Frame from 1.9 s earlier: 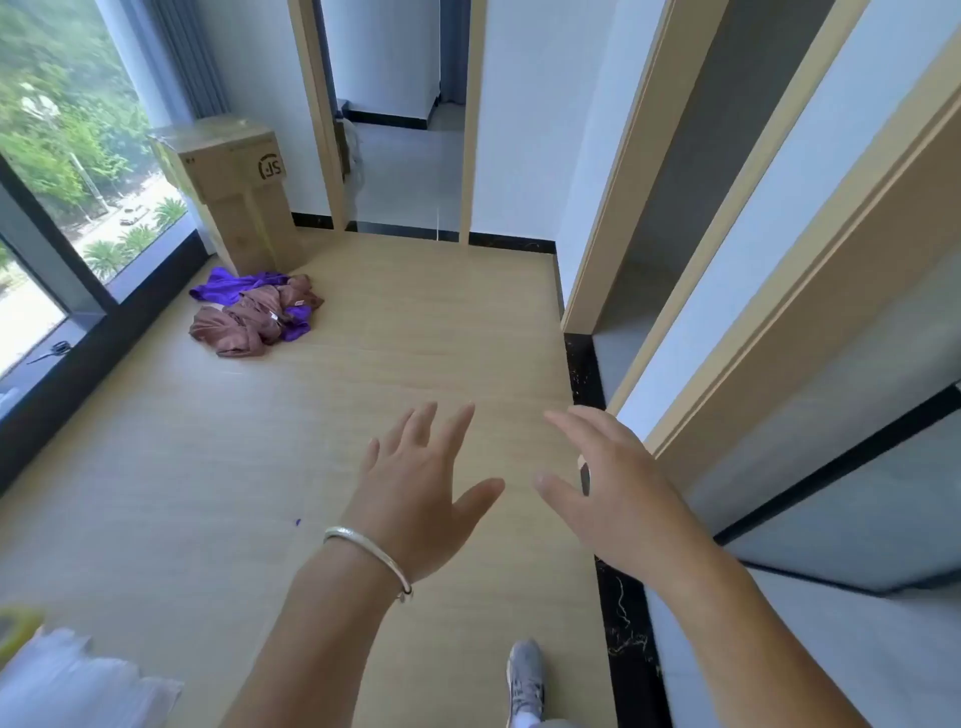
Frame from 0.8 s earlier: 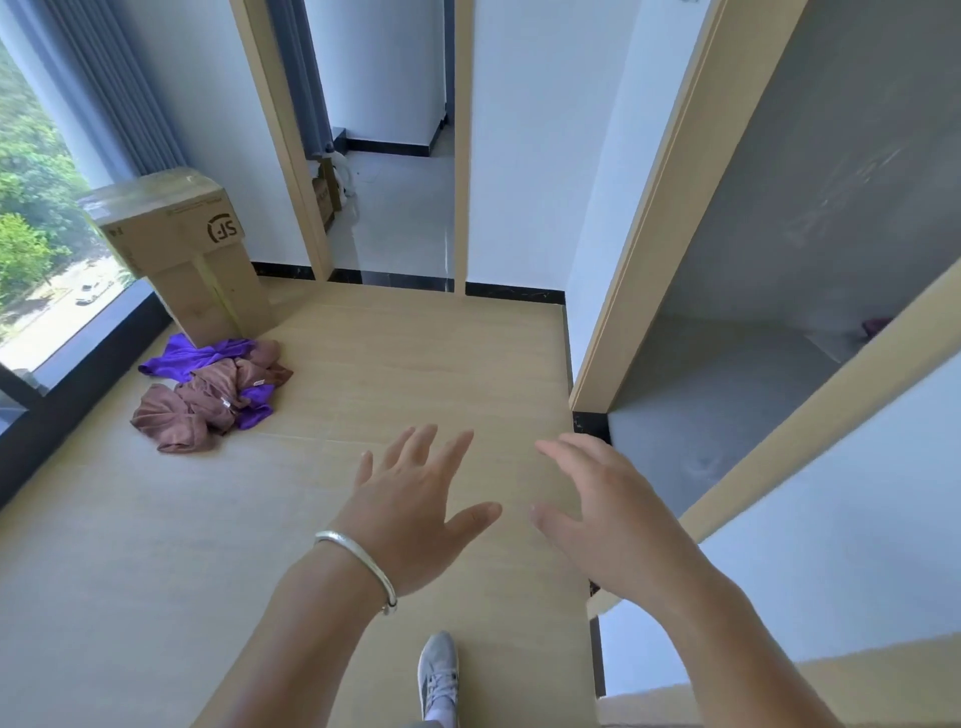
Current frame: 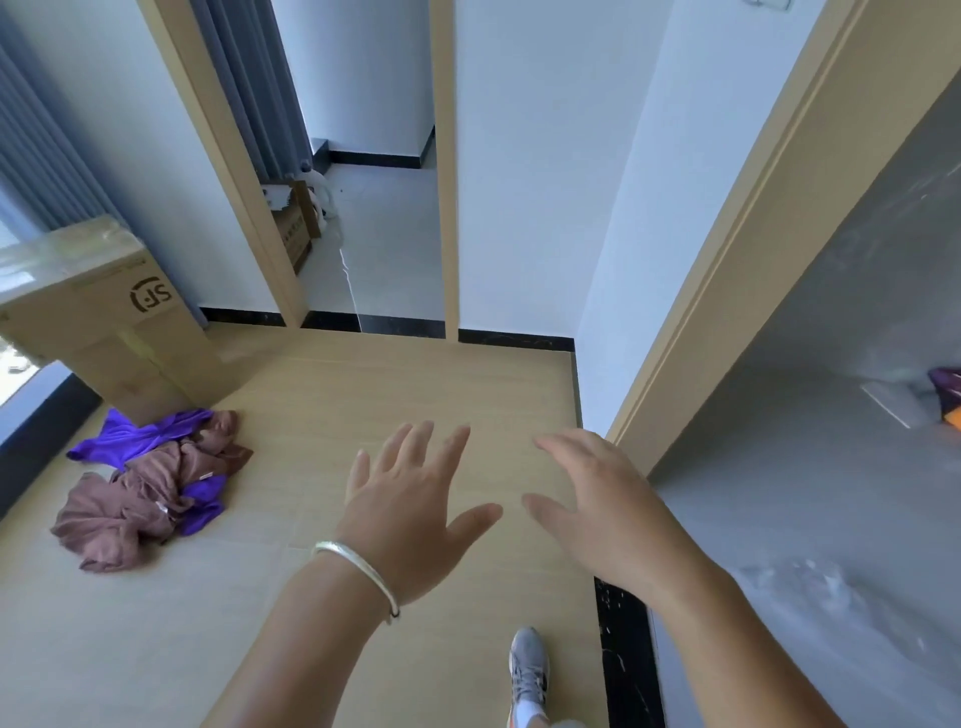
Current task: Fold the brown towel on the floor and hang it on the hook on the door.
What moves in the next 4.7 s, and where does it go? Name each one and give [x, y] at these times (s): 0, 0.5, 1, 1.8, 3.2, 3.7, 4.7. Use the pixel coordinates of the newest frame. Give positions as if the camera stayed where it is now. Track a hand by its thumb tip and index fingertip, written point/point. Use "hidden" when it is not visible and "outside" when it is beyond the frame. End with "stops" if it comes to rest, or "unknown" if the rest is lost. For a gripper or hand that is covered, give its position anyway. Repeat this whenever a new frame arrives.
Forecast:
brown towel: [161, 474] [161, 474] [161, 474] [161, 474] [161, 474] [161, 484] outside
left hand: [499, 495]/[464, 408] [504, 281]/[469, 241] [411, 175]/[376, 142] [242, 195]/[186, 186] [124, 449]/[104, 465] [166, 492]/[158, 501] [4, 583]/[1, 589]
right hand: [524, 485]/[531, 425] [527, 286]/[526, 258] [437, 183]/[430, 164] [249, 185]/[224, 176] [120, 411]/[87, 426] [146, 462]/[126, 482] outside

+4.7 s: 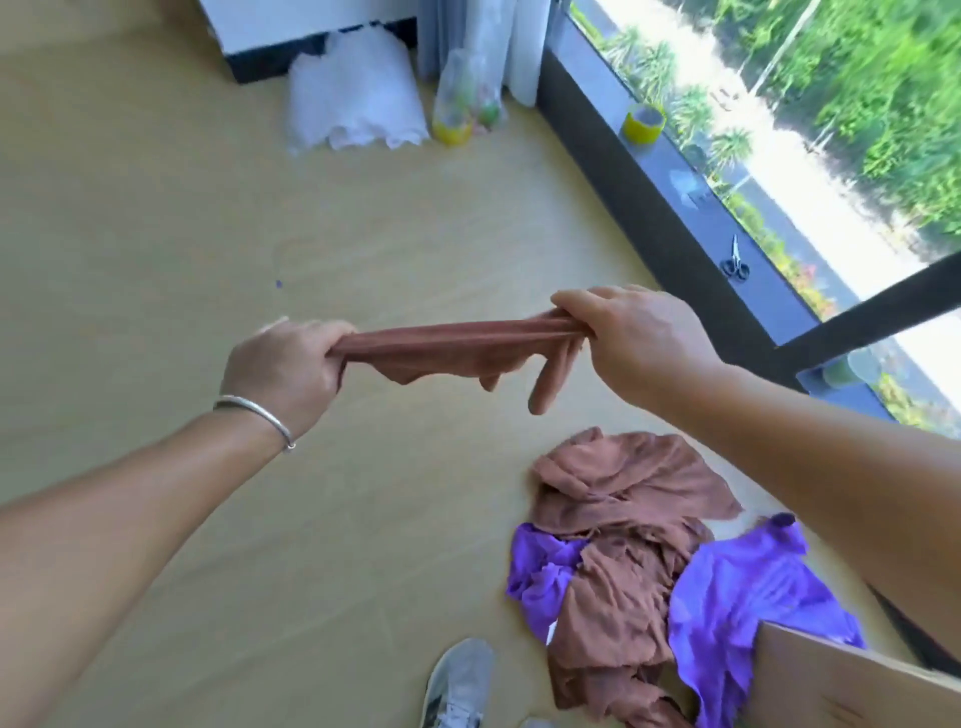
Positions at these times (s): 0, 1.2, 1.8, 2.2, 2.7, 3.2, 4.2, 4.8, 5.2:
brown towel: [463, 350] [437, 558] [436, 583] [352, 698] outside outside outside [278, 650] [269, 662]
left hand: [336, 343]/[358, 339] outside/[381, 706] [378, 642]/[389, 633] outside outside outside outside [259, 687]/[259, 658] outside/[265, 715]
right hand: [586, 324]/[556, 310] outside/[482, 681] [501, 678]/[496, 669] outside [334, 644]/[329, 629] [162, 618]/[141, 602] [362, 676]/[358, 672] [349, 619]/[330, 604] [367, 686]/[357, 675]

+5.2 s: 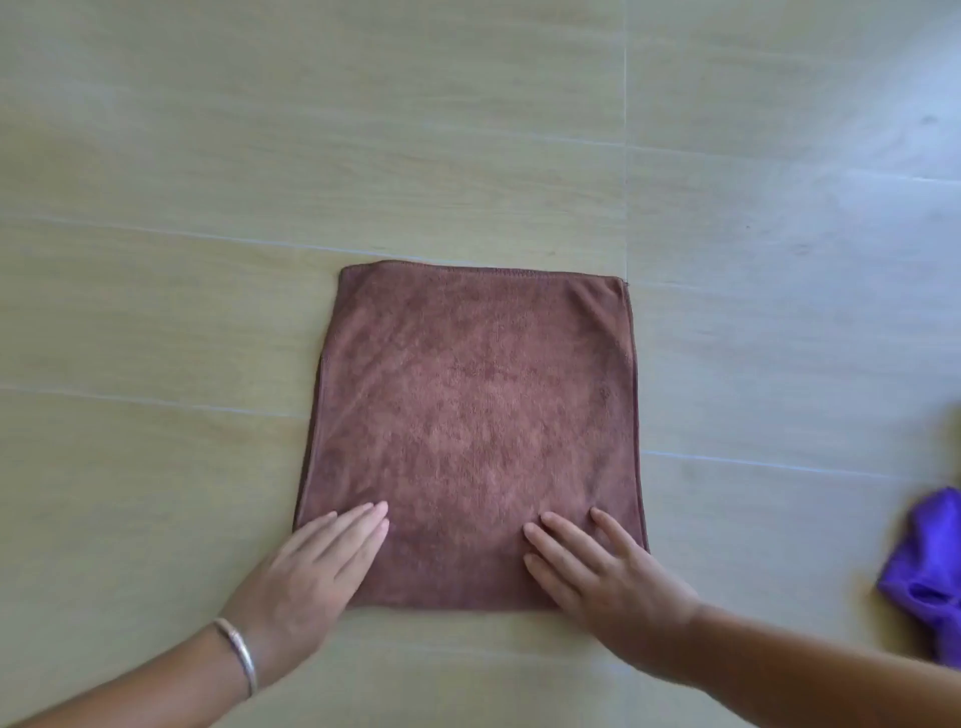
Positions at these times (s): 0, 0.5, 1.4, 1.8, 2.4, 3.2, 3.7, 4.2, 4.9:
brown towel: [473, 435] [481, 531] hidden hidden hidden hidden hidden hidden hidden
left hand: [335, 576]/[378, 529] [272, 642]/[313, 595] unknown
right hand: [582, 590]/[545, 559] [696, 662]/[660, 655] unknown

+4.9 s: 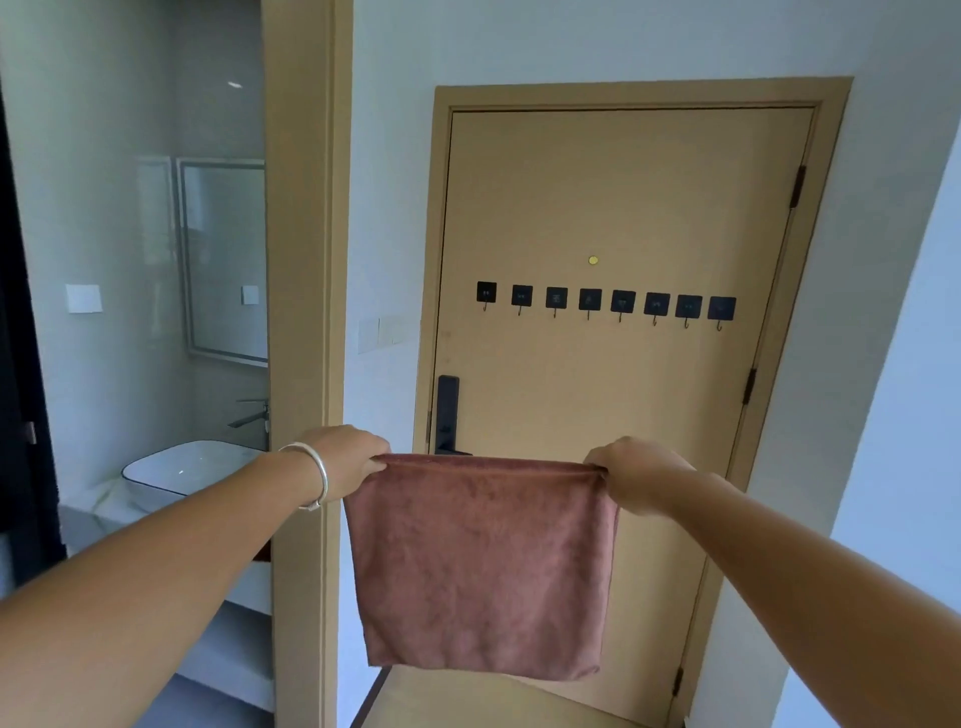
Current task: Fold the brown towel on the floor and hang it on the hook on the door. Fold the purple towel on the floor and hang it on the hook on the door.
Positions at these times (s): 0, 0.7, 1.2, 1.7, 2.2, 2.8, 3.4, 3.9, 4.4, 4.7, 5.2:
brown towel: [483, 563] [478, 437] [473, 396] [467, 355] [471, 338] [474, 341] [475, 346] [495, 330] [495, 330] hidden hidden
left hand: [383, 455]/[367, 475] [414, 371]/[408, 379] [425, 347]/[423, 356] [429, 317]/[440, 319] [443, 305]/[458, 304] [467, 320]/[471, 310] [459, 338]/[463, 342] [545, 322]/[552, 321] [634, 365]/[646, 356] [677, 375]/[690, 367] [725, 420]/[751, 411]
right hand: [619, 470]/[588, 482] [555, 380]/[536, 387] [539, 359]/[525, 367] [523, 321]/[507, 318] [510, 306]/[497, 302] [498, 326]/[498, 323] [501, 352]/[496, 347] [574, 351]/[570, 350] [679, 384]/[678, 384] [723, 396]/[729, 395] [747, 445]/[774, 445]

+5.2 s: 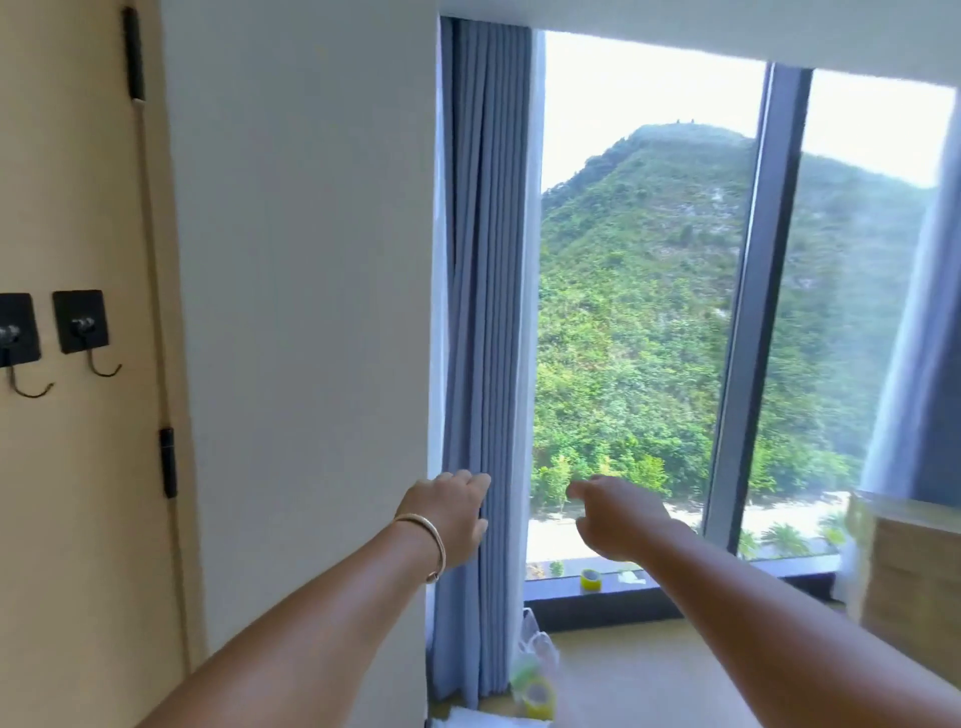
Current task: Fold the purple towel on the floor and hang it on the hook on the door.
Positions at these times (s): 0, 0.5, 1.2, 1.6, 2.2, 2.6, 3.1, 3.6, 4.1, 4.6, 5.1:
left hand: [487, 510]/[486, 475] [828, 543]/[817, 501] outside outside outside outside outside outside outside outside outside
right hand: [587, 509]/[565, 489] outside/[959, 564] outside outside outside outside outside outside outside outside outside

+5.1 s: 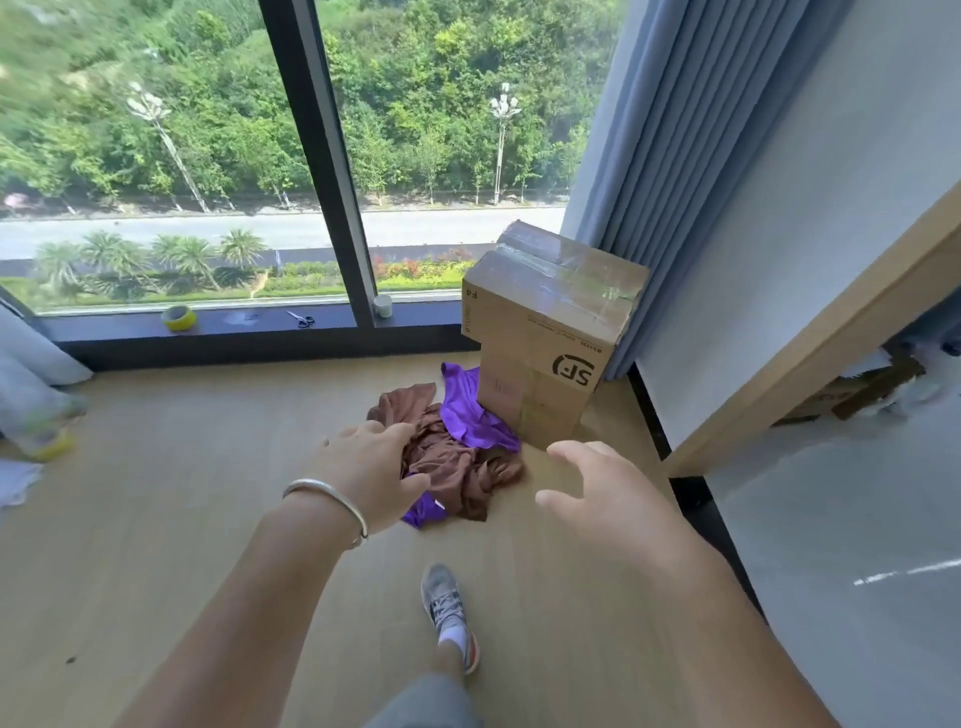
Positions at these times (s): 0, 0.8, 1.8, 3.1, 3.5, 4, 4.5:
purple towel: [471, 411] [471, 411] [463, 402] [97, 511] [197, 685] [342, 697] [357, 690]
left hand: [430, 466]/[414, 430] [426, 406]/[419, 391] [457, 432]/[456, 431] outside outside outside outside
right hand: [541, 489]/[544, 440] [472, 409]/[477, 392] [486, 436]/[488, 436] [132, 417]/[136, 421] [258, 580]/[267, 572] [400, 630]/[405, 621] [330, 622]/[330, 623]

